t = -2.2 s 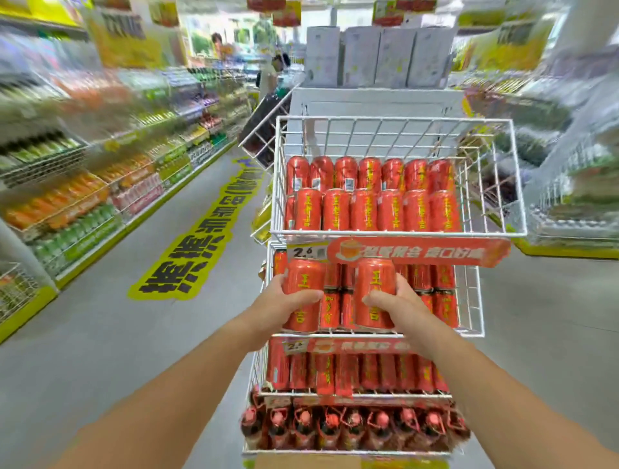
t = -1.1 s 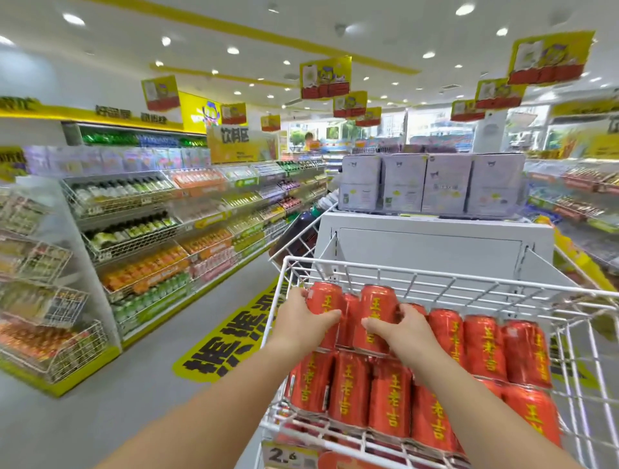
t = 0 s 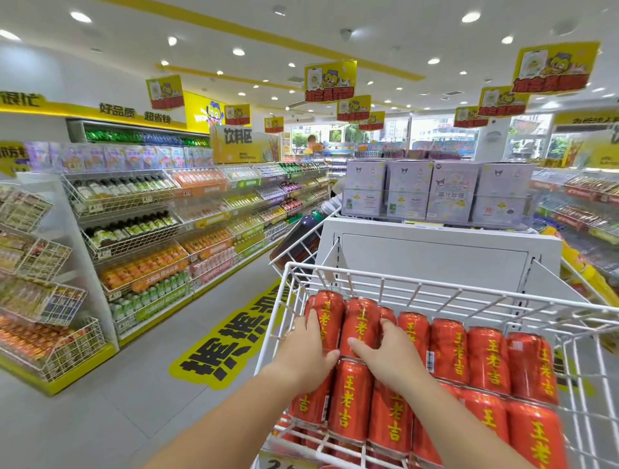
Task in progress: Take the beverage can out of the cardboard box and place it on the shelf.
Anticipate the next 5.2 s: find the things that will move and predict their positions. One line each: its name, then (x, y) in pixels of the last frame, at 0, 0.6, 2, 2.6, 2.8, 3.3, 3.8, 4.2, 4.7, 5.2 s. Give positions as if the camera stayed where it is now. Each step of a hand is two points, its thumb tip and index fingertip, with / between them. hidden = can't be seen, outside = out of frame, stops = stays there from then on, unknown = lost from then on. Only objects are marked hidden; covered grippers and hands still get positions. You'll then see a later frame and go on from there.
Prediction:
left hand: (340, 348)/(312, 305) (313, 441)/(307, 352) outside outside outside outside outside outside outside outside
right hand: (349, 336)/(381, 318) (343, 411)/(378, 356) outside outside outside outside outside outside outside outside

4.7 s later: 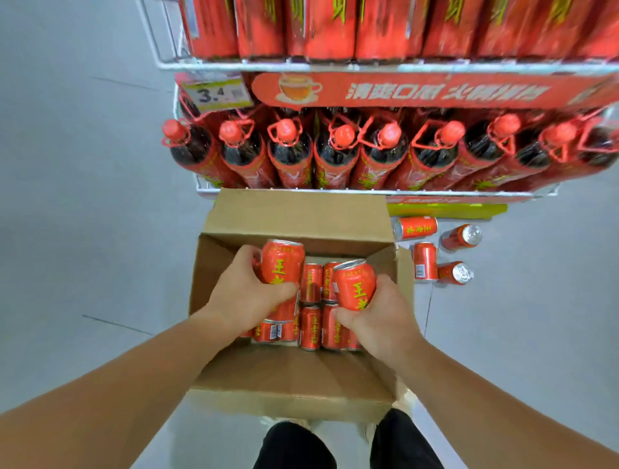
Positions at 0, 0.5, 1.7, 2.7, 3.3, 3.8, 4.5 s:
red herbal tea can: (281, 278) (177, 134) hidden hidden hidden hidden hidden
red herbal tea can: (355, 290) (480, 143) hidden hidden hidden hidden hidden
left hand: (301, 285)/(273, 258) (236, 156)/(150, 60) unknown
right hand: (328, 310)/(358, 281) (395, 153)/(503, 89) unknown

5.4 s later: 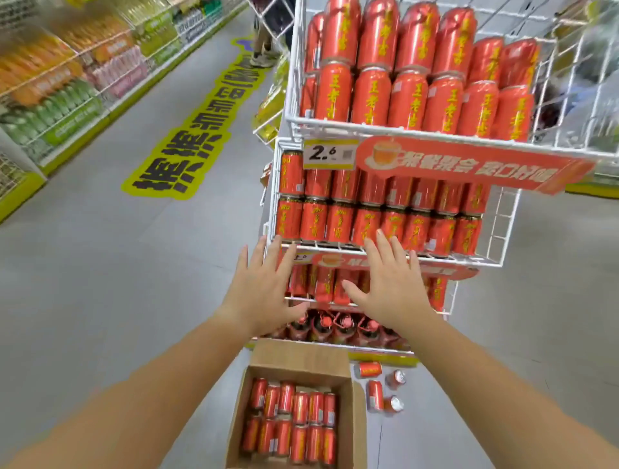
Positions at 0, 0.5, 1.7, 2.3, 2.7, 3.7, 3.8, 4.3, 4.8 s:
red herbal tea can: (272, 400) (272, 400) (272, 399) (273, 398) (275, 400) (289, 381) (289, 375) (305, 326) (345, 217)
red herbal tea can: (315, 407) (315, 407) (314, 406) (314, 410) (313, 408) (322, 388) (324, 384) (357, 339) (423, 235)
left hand: (308, 304)/(286, 252) (291, 390)/(271, 358) (277, 406)/(262, 400) (279, 406)/(264, 401) (282, 407)/(267, 400) (302, 392)/(288, 378) (303, 386)/(288, 373) (317, 345)/(305, 330) (367, 243)/(343, 217)
right hand: (344, 280)/(367, 239) (318, 391)/(329, 360) (307, 407)/(324, 398) (308, 398)/(320, 402) (307, 402)/(317, 392) (315, 384)/(319, 374) (319, 383)/(321, 369) (346, 342)/(359, 315) (404, 237)/(429, 201)

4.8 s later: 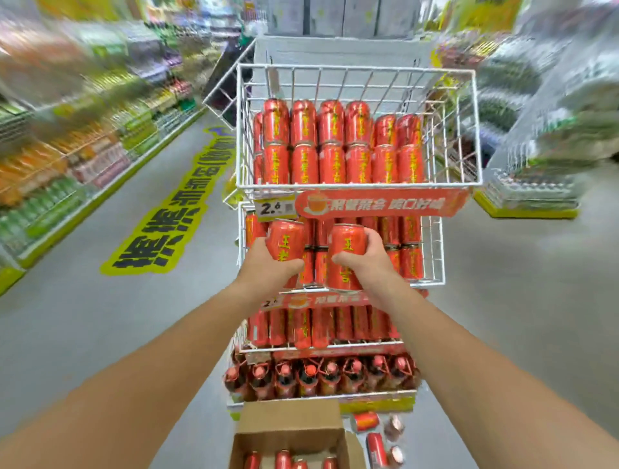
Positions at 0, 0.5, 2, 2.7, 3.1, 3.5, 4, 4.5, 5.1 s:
red herbal tea can: (285, 250) (336, 136) (386, 123) stops
red herbal tea can: (346, 256) (411, 139) (408, 127) stops
left hand: (303, 267)/(287, 252) (362, 142)/(337, 133) (403, 116)/(370, 109) (386, 130)/(371, 109) (395, 135)/(378, 108) (407, 154)/(378, 119) (362, 282)/(331, 250) (321, 393)/(295, 357) outside/(270, 461)
right hand: (330, 258)/(350, 232) (396, 134)/(415, 112) (403, 119)/(413, 114) (409, 122)/(418, 119) (417, 124)/(428, 113) (415, 150)/(429, 126) (392, 273)/(405, 246) (359, 384)/(367, 352) outside/(322, 460)

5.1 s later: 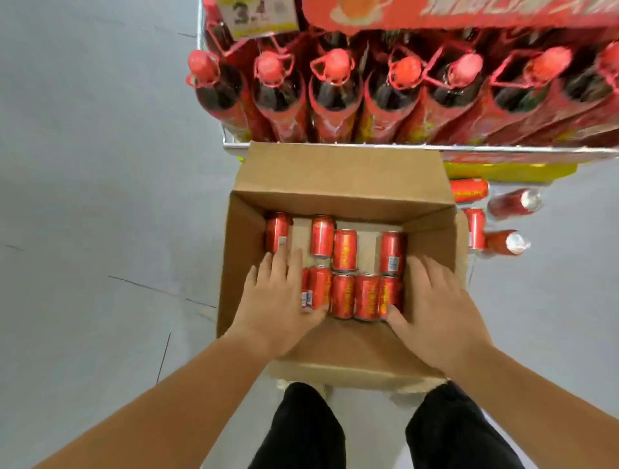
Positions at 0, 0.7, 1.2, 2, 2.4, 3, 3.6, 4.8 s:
red herbal tea can: (322, 237) (320, 232) (319, 236) (324, 212) hidden hidden hidden hidden
red herbal tea can: (345, 250) (344, 248) (345, 248) (382, 216) hidden hidden hidden hidden
left hand: (329, 299)/(298, 245) (332, 245)/(306, 221) (324, 247)/(317, 239) (329, 255)/(326, 228) unknown
right hand: (384, 300)/(406, 258) (338, 257)/(356, 237) (338, 253)/(346, 248) (364, 230)/(386, 201) unknown

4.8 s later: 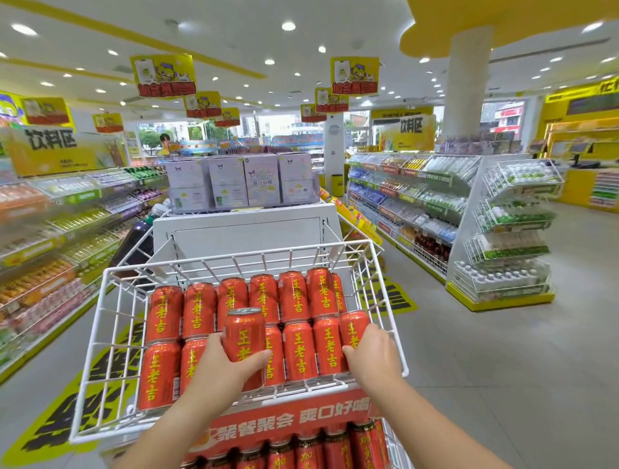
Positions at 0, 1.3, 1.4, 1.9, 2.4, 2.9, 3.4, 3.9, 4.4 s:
red herbal tea can: (245, 348) (298, 306) (310, 297) (342, 284) (352, 281) (351, 287) stops
left hand: (271, 349)/(243, 335) (319, 312)/(299, 305) (333, 300)/(313, 298) (363, 284)/(347, 288) (367, 278)/(343, 276) (361, 288)/(336, 279) (365, 304)/(338, 272) (313, 357)/(285, 317) outside/(146, 416)
right hand: (345, 345)/(366, 338) (338, 336)/(356, 321) (338, 341)/(357, 323) (334, 421)/(354, 387) (368, 380)/(369, 378) (344, 386)/(368, 388) (341, 366)/(359, 326) (328, 367)/(352, 334) (213, 444)/(256, 386)

